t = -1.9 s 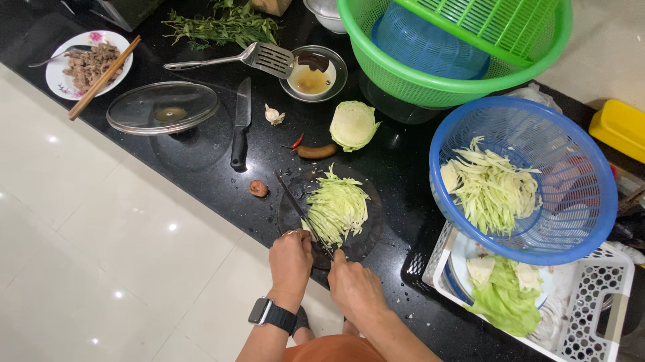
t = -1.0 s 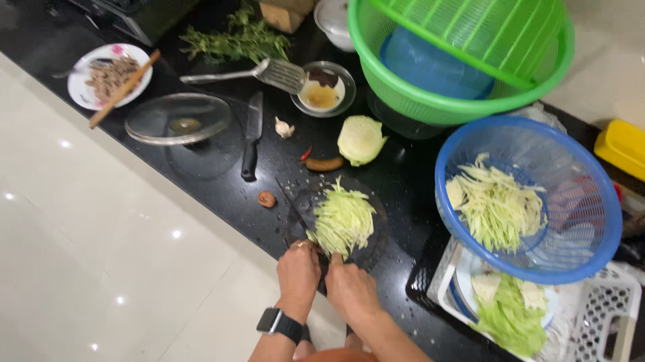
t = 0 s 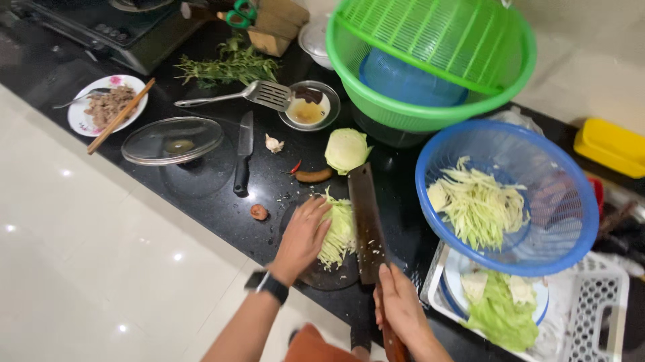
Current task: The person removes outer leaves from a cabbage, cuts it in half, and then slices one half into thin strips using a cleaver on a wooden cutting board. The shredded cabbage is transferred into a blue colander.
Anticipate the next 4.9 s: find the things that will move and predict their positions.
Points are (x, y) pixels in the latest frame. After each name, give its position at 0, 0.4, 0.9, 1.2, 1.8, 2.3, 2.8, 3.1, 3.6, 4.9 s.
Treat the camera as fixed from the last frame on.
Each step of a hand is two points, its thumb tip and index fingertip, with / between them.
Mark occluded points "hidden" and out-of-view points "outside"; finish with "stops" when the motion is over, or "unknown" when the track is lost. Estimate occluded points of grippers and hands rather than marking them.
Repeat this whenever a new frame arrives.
cleaver with wooden handle: (370, 241) (375, 266) (353, 283) (318, 275) (318, 263) (490, 215) (542, 223) (538, 226) (540, 231) (541, 215)
pile of shredded cabbage: (336, 230) (329, 245) (334, 236) (335, 236) (335, 223) (508, 168) (476, 195) (482, 200) (502, 176) (481, 191)
left hand: (329, 222)/(328, 205) (339, 225)/(345, 209) (339, 264)/(341, 208) (340, 254)/(340, 213) (332, 234)/(337, 202) (523, 181)/(522, 143) (485, 155)/(508, 144) (443, 225)/(503, 176) (490, 177)/(533, 143) (476, 170)/(556, 167)
right hand: (381, 267)/(374, 279) (379, 294)/(369, 296) (343, 316)/(333, 318) (315, 298)/(309, 297) (307, 278)/(296, 284) (488, 231)/(468, 247) (537, 245)/(515, 252) (537, 247)/(517, 255) (539, 253)/(516, 260) (577, 241)/(519, 251)

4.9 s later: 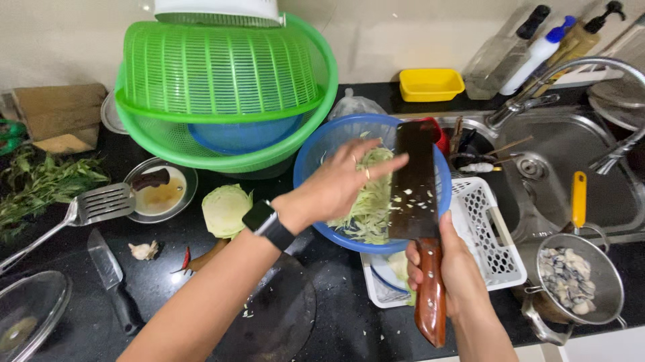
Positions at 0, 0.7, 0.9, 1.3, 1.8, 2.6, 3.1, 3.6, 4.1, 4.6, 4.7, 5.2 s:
cleaver with wooden handle: (416, 201) (431, 213) (402, 233) (305, 302) (318, 308) (362, 270) (432, 234) (435, 217) (433, 214) (435, 215) (435, 214) (427, 214)
left hand: (351, 187)/(404, 159) (337, 185)/(353, 170) (277, 209)/(278, 204) (250, 323)/(223, 286) (251, 326)/(225, 292) (296, 216)/(291, 207) (368, 174)/(365, 171) (361, 198)/(379, 171) (383, 199)/(385, 162) (367, 173)/(369, 172) (370, 172)/(359, 179) (361, 170)/(361, 167)
right hand: (450, 212)/(418, 239) (459, 248)/(434, 278) (421, 290)/(410, 300) (327, 333)/(326, 336) (344, 333)/(344, 344) (398, 325)/(399, 331) (444, 277)/(442, 297) (441, 247)/(439, 268) (441, 246)/(436, 265) (443, 246)/(441, 267) (446, 244)/(442, 266) (442, 254)/(438, 274)

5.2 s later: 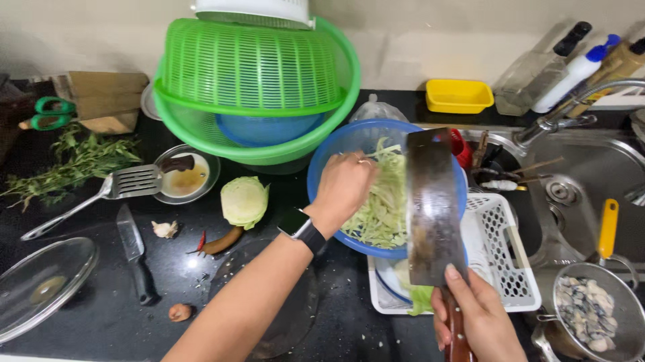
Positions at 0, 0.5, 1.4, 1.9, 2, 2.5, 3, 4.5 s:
cleaver with wooden handle: (436, 221) (379, 248) (304, 274) (271, 287) (270, 289) (270, 298) (262, 313) (252, 295)
pale green cabbage wedge: (244, 201) (246, 199) (255, 240) (240, 299) (241, 298) (243, 302) (249, 291) (249, 292)
left hand: (374, 172)/(374, 169) (257, 218)/(222, 177) (251, 269)/(247, 207) (233, 327)/(237, 254) (235, 330)/(238, 256) (243, 332)/(240, 262) (262, 328)/(229, 260) (257, 322)/(237, 273)
right hand: (447, 264)/(441, 284) (395, 315)/(393, 308) (307, 309)/(311, 315) (278, 334)/(297, 324) (275, 340)/(294, 330) (273, 349)/(291, 345) outside outside/(284, 341)

